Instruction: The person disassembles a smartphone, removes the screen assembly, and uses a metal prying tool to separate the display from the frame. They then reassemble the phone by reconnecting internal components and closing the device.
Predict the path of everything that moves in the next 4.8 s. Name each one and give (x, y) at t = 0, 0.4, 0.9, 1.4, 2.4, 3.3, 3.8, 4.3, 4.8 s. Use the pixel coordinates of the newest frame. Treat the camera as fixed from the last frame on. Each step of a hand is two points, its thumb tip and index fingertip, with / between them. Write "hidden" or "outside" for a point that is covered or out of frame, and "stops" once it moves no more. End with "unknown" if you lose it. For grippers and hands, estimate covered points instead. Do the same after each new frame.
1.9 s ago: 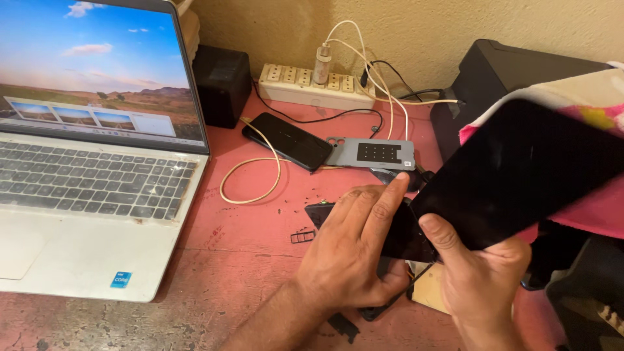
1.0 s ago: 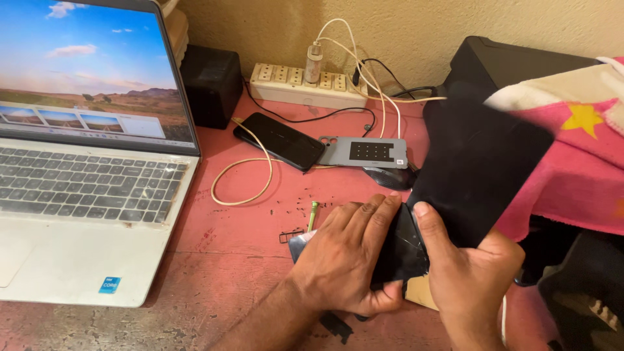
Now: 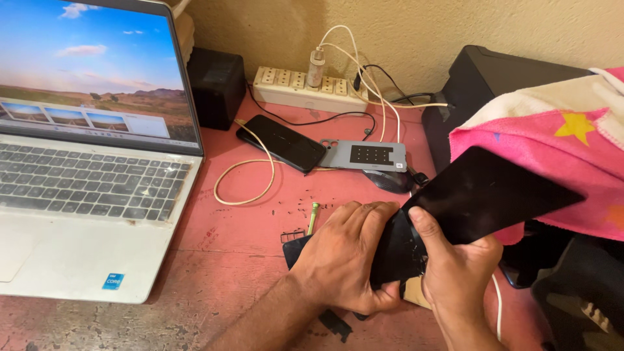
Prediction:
thin black screen sheet: (490, 197) (474, 199) (481, 193) (439, 186) (433, 180) (396, 212) (385, 209) stops
partly disassembled smartphone: (377, 250) (375, 249) (380, 254) (371, 262) (367, 254) (366, 211) (372, 234) (367, 237) (359, 190)
left hand: (397, 286)/(391, 206) (394, 286)/(390, 209) (400, 291)/(390, 217) (377, 286)/(379, 243) (375, 282)/(379, 223) (363, 252)/(356, 186) (381, 272)/(373, 191) (380, 271)/(374, 197) (403, 270)/(327, 143)
right hand: (416, 212)/(432, 205) (411, 216)/(422, 212) (414, 213)/(423, 208) (400, 224)/(409, 225) (418, 228)/(420, 226) (390, 240)/(421, 218) (417, 237)/(391, 217) (400, 246)/(385, 216) (383, 248)/(393, 209)

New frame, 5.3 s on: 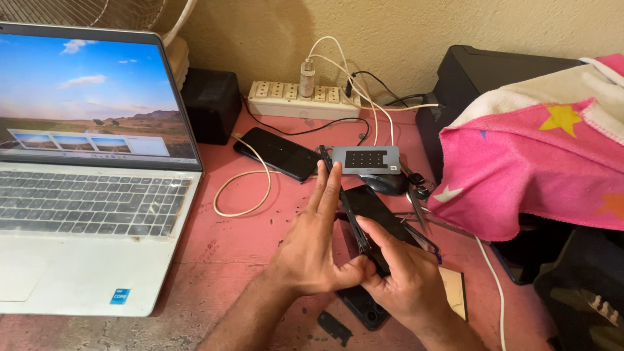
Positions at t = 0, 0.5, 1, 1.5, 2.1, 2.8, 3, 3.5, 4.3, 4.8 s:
partly disassembled smartphone: (347, 208) (348, 219) (348, 219) (349, 215) (342, 203) (352, 216) (349, 218) (335, 205) (329, 201) (339, 200)
left hand: (361, 263)/(328, 160) (355, 252)/(343, 181) (348, 249)/(327, 171) (353, 250)/(331, 170) (367, 255)/(323, 166) (353, 241)/(349, 192) (347, 242)/(339, 173) (349, 243)/(296, 172) (328, 232)/(295, 168) (322, 239)/(309, 152)
right hand: (356, 253)/(367, 217) (350, 258)/(363, 221) (347, 258)/(361, 226) (351, 253)/(366, 222) (363, 250)/(376, 224) (350, 254)/(367, 232) (347, 255)/(366, 236) (357, 250)/(365, 234) (353, 249)/(356, 241) (343, 258)/(367, 233)

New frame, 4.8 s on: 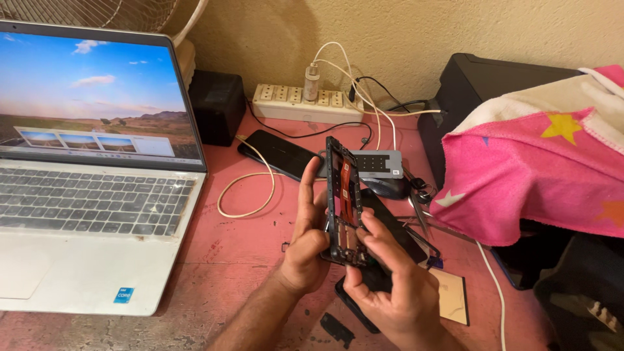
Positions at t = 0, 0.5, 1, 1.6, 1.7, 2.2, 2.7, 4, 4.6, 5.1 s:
partly disassembled smartphone: (344, 202) (351, 201) (345, 201) (346, 200) (345, 201) (344, 198) (357, 202) (335, 204) (322, 214) (321, 221)
left hand: (327, 240)/(315, 154) (350, 254)/(338, 160) (349, 246)/(335, 163) (344, 253)/(328, 166) (344, 253)/(328, 165) (354, 250)/(321, 154) (342, 233)/(312, 155) (344, 252)/(309, 159) (303, 213)/(285, 158) (298, 201)/(287, 165)
right hand: (348, 259)/(372, 235) (359, 274)/(366, 224) (356, 278)/(362, 230) (353, 278)/(357, 230) (352, 278)/(356, 230) (361, 272)/(364, 225) (412, 231)/(389, 210) (365, 264)/(367, 219) (350, 279)/(351, 232) (358, 271)/(354, 233)

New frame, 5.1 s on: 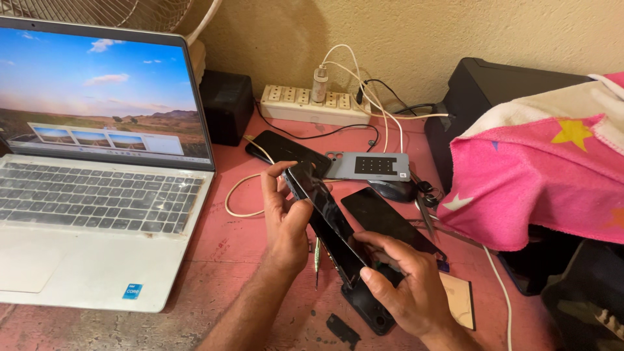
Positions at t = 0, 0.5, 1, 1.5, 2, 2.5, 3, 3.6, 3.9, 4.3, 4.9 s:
partly disassembled smartphone: (328, 222) (343, 219) (338, 220) (337, 217) (337, 211) (339, 212) (342, 212) (346, 214) (347, 215) (343, 216) (340, 217)
left hand: (306, 202)/(295, 166) (330, 221)/(302, 159) (337, 210)/(294, 156) (348, 227)/(315, 171) (364, 241)/(326, 182) (353, 224)/(354, 193) (357, 229)/(339, 186) (353, 233)/(361, 218) (355, 231)/(361, 220) (350, 230)/(355, 202) (314, 203)/(356, 198)
right hand: (364, 272)/(360, 235) (373, 260)/(382, 218) (367, 260)/(363, 229) (377, 253)/(367, 224) (374, 252)/(371, 226) (366, 258)/(365, 238) (362, 255)/(364, 228) (359, 254)/(360, 239) (366, 256)/(367, 241) (394, 245)/(398, 238) (370, 282)/(362, 228)

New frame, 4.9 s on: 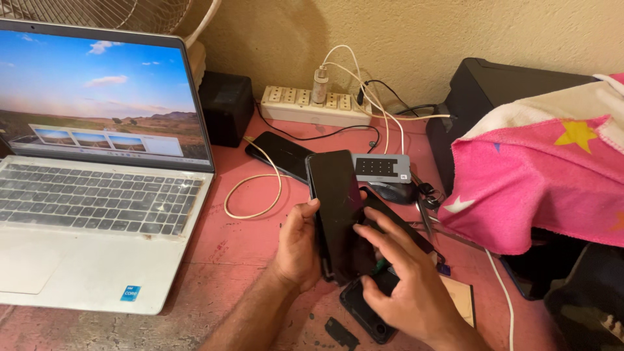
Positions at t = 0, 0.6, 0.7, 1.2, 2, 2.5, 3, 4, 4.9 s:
partly disassembled smartphone: (337, 216) (343, 236) (343, 239) (358, 254) (382, 269) (409, 265) (435, 253) (410, 265) (420, 257)
left hand: (312, 202)/(354, 197) (348, 243)/(351, 169) (345, 247)/(350, 167) (370, 269)/(361, 170) (413, 294)/(382, 188) (380, 253)/(388, 193) (397, 282)/(397, 265) (386, 248)/(387, 236) (395, 274)/(404, 255)
right hand: (368, 281)/(360, 227) (387, 285)/(382, 203) (396, 285)/(383, 207) (445, 291)/(411, 222) (424, 265)/(398, 203) (445, 248)/(422, 191) (458, 238)/(446, 182) (446, 237)/(415, 195) (449, 240)/(425, 189)

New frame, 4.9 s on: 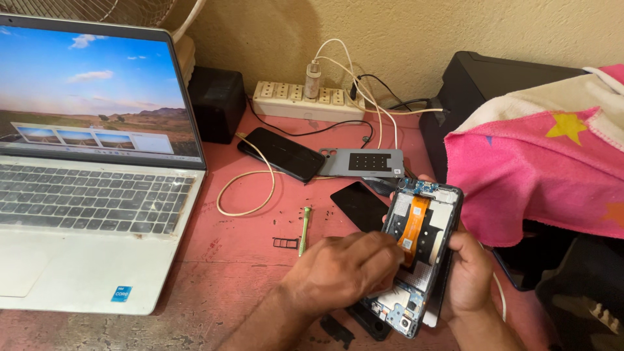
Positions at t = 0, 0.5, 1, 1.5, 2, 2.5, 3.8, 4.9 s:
partly disassembled smartphone: (415, 253) (413, 256) (417, 252) (412, 256) (409, 255) (395, 260) (368, 268) (419, 270)
left hand: (390, 271)/(399, 252) (391, 274)/(392, 255) (399, 278)/(403, 246) (392, 274)/(403, 254) (401, 283)/(403, 260) (387, 261)/(390, 244) (384, 251)/(383, 193) (391, 248)/(384, 187)
right hand: (444, 236)/(420, 186) (444, 230)/(410, 194) (449, 228)/(420, 185) (446, 233)/(405, 201) (440, 228)/(392, 203) (436, 232)/(389, 218) (377, 269)/(378, 209) (454, 255)/(421, 237)

